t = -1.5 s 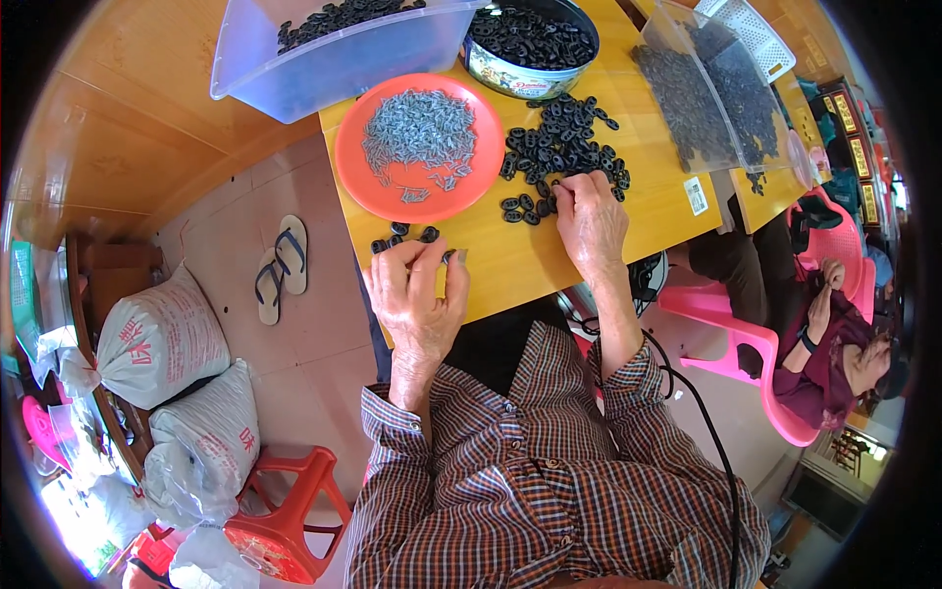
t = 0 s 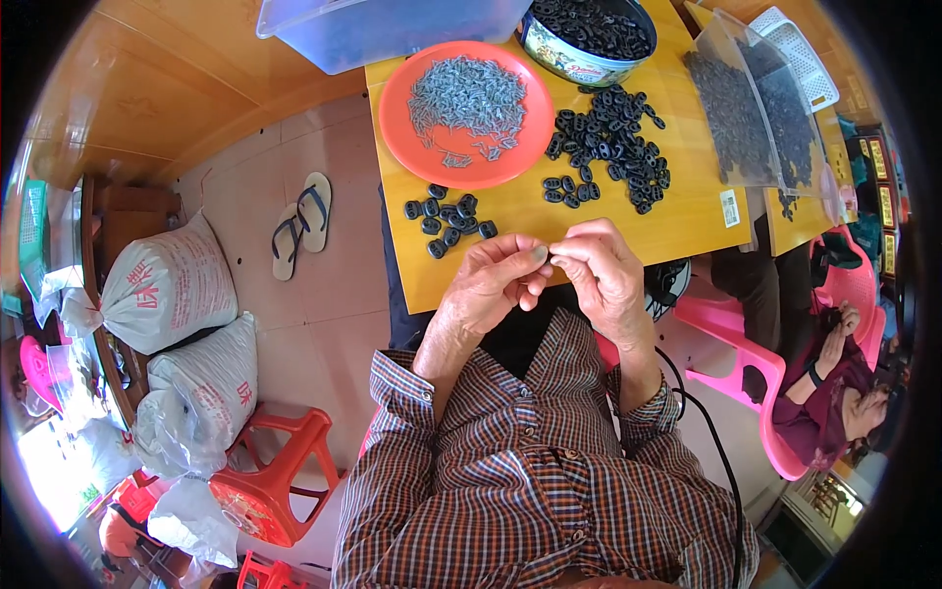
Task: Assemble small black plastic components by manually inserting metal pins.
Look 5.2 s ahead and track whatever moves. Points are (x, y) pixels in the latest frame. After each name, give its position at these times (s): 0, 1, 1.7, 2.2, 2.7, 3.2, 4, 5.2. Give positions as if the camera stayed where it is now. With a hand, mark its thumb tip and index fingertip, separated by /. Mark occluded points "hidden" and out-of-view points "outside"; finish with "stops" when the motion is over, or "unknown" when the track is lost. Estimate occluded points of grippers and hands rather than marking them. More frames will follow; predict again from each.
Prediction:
left hand: (533, 245)/(542, 250) (532, 244)/(540, 248) (541, 250)/(539, 249) (505, 203)/(483, 153) (504, 201)/(484, 157) (492, 187)/(490, 174) (462, 162)/(469, 152) (456, 177)/(478, 164)

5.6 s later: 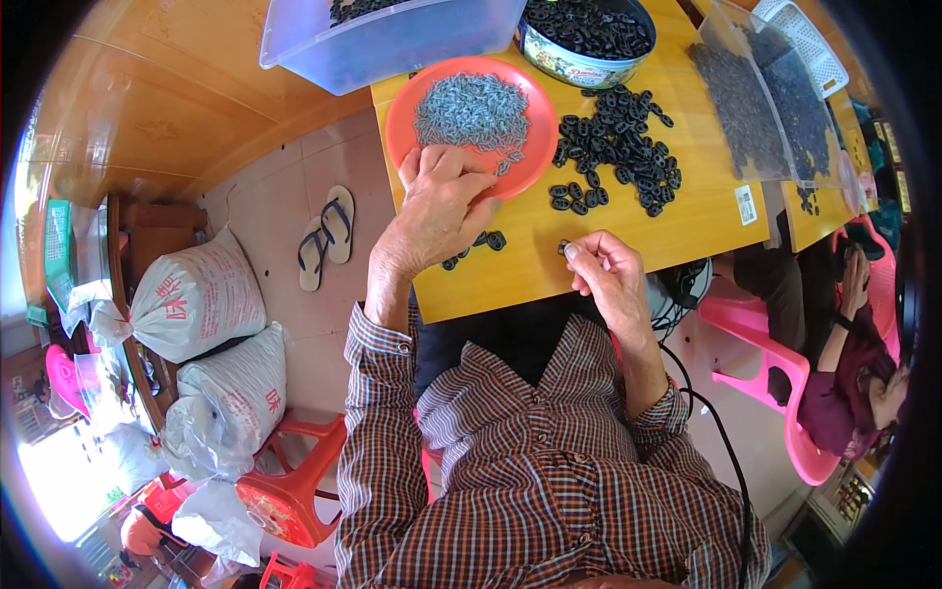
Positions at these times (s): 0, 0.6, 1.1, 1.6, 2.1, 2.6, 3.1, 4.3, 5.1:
small black plastic insert: (564, 247) (564, 247) (563, 249) (572, 250) (568, 252) (569, 257) (564, 257) (612, 236) (605, 241)
small metal spring pin: hidden hidden hidden (558, 245) (560, 249) (562, 255) hidden (603, 233) (595, 238)
black oval plastic shell: (578, 206) (578, 206) (578, 206) (578, 206) (578, 206) (578, 206) (578, 206) (582, 210) (571, 230)
left hand: (480, 199)/(491, 183) (481, 193)/(488, 183) (521, 224)/(523, 213) (548, 248)/(555, 234) (551, 253)/(558, 237) (553, 259)/(558, 245) (548, 262)/(554, 247) (579, 220)/(580, 203) (564, 233)/(572, 215)
right hand: (572, 249)/(571, 258) (572, 248)/(571, 256) (572, 253)/(571, 258) (582, 252)/(579, 260) (578, 252)/(575, 261) (578, 263)/(580, 268) (575, 263)/(582, 269) (618, 241)/(617, 249) (613, 245)/(612, 253)

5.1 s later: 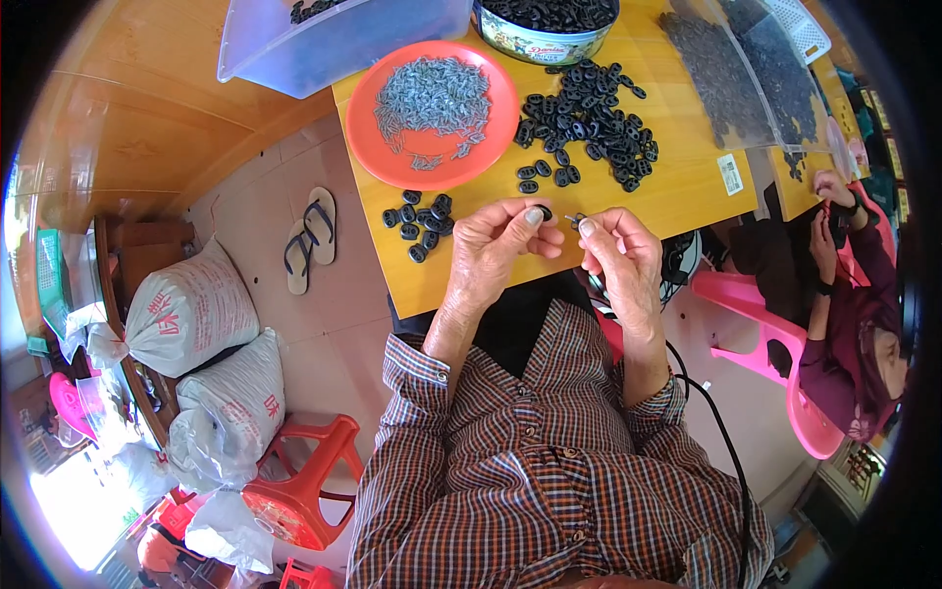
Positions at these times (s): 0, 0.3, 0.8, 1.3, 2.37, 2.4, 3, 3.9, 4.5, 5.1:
black oval plastic shell: (542, 212) (543, 214) (548, 219) (550, 223) (554, 228) (554, 228) (548, 232) (553, 243) (542, 239) (353, 218)
left hand: (535, 216)/(542, 196) (542, 224)/(545, 198) (550, 235)/(552, 202) (550, 239)/(554, 205) (551, 245)/(559, 216) (552, 245)/(559, 217) (547, 248)/(554, 219) (548, 256)/(559, 230) (539, 252)/(543, 229) (341, 221)/(344, 211)
right hand: (587, 224)/(587, 232) (585, 225)/(584, 235) (579, 227)/(579, 237) (574, 231)/(576, 239) (571, 233)/(574, 242) (570, 233)/(573, 242) (566, 238)/(567, 246) (561, 243)/(564, 253) (562, 239)/(555, 240) (447, 238)/(472, 181)

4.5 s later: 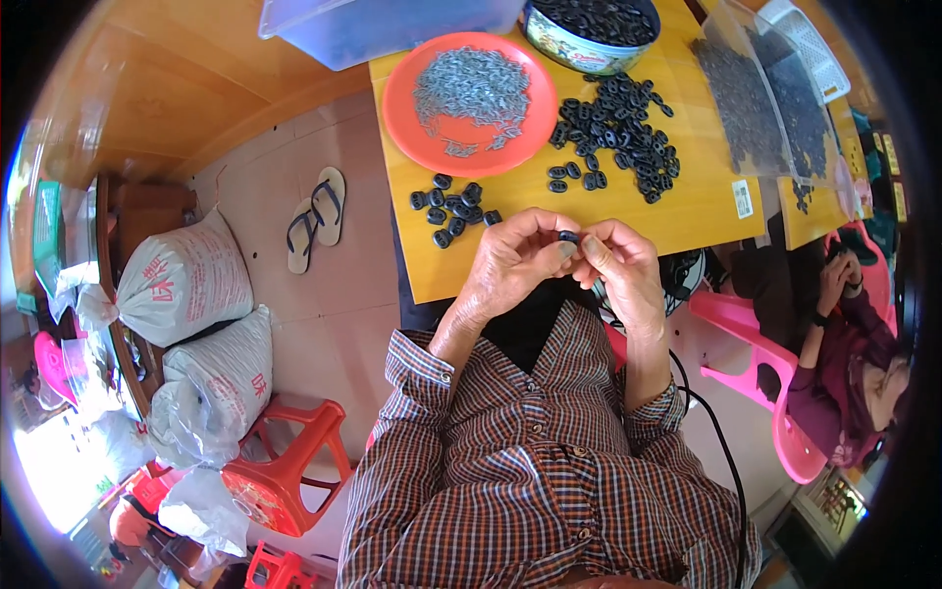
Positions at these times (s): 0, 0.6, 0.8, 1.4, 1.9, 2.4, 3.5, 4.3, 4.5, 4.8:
black oval plastic shell: (568, 237) (378, 196) hidden hidden hidden hidden hidden hidden hidden hidden
bunch of assembled black plastic pieces: (452, 208) (452, 208) (446, 206) (434, 206) (421, 205) hidden hidden (315, 174) (276, 49) outside
left hand: (563, 250)/(568, 229) (363, 199)/(367, 189) (381, 183)/(388, 163) (388, 178)/(395, 155) (400, 177)/(404, 152) (420, 179)/(425, 162) (369, 211)/(381, 192) (284, 148)/(301, 135) (246, 27)/(269, 11) outside
right hand: (586, 240)/(577, 241) (471, 228)/(502, 174) (452, 225)/(487, 173) (441, 227)/(461, 174) (434, 224)/(443, 175) (425, 220)/(430, 173) (355, 224)/(360, 194) (426, 228)/(425, 219) (470, 229)/(471, 224) (492, 234)/(490, 230)

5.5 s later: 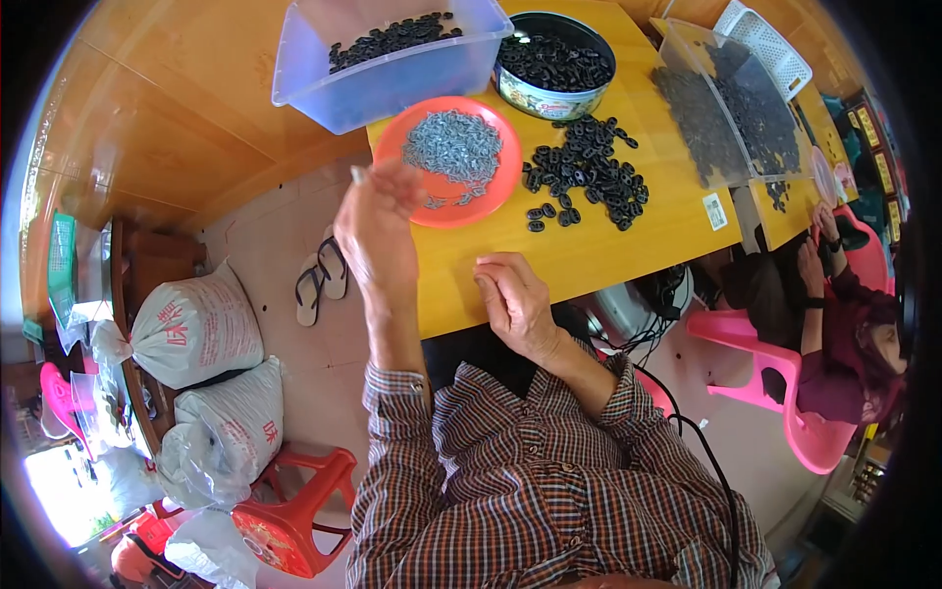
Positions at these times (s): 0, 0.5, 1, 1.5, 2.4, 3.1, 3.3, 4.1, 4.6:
left hand: (354, 173)/(392, 162) (437, 244)/(454, 240) (455, 247)/(464, 244) (470, 250)/(473, 246) (513, 249)/(518, 252) (483, 232)/(476, 225) (475, 230)/(454, 204) (462, 232)/(457, 219) (483, 243)/(483, 232)
right hand: (487, 277)/(488, 273) (592, 234)/(594, 226) (571, 193)/(576, 185) (570, 204)/(570, 201) (540, 252)/(536, 242) (536, 245)/(535, 248) (533, 243)/(533, 244) (537, 234)/(534, 240) (536, 235)/(534, 243)

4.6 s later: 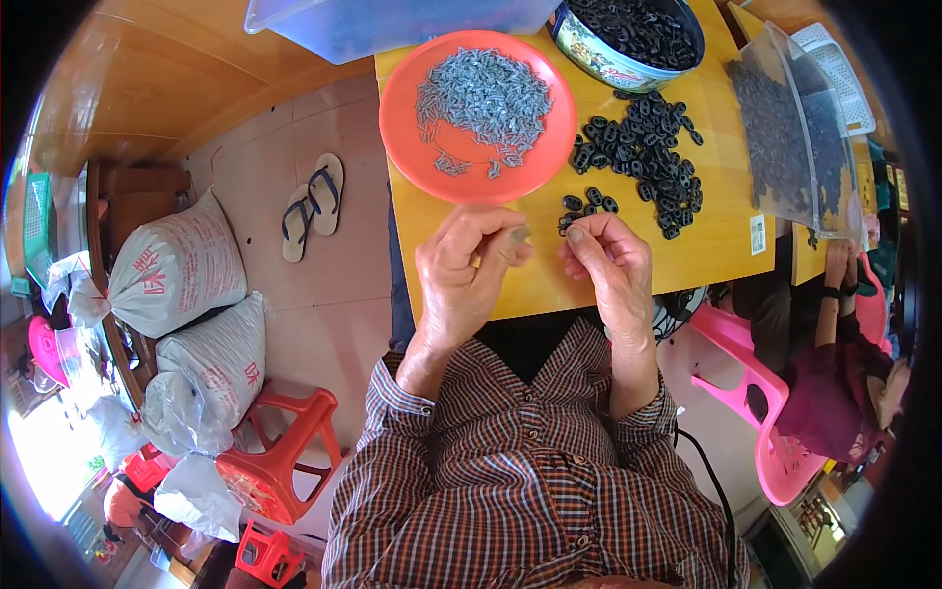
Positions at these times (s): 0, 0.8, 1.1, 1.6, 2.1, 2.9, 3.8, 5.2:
small black plastic insert: (565, 225) (555, 233) (553, 235) (553, 237) (550, 240) (559, 238) stops
left hand: (511, 231)/(514, 218) (531, 238)/(529, 219) (533, 241)/(529, 220) (534, 246)/(528, 221) (534, 250)/(529, 228) (538, 255)/(538, 232) (535, 249)/(533, 235) (533, 235)/(533, 236)
right hand: (576, 229)/(569, 236) (564, 239)/(562, 240) (562, 242)/(560, 243) (564, 244)/(563, 246) (560, 247)/(567, 248) (567, 245)/(565, 253) stops

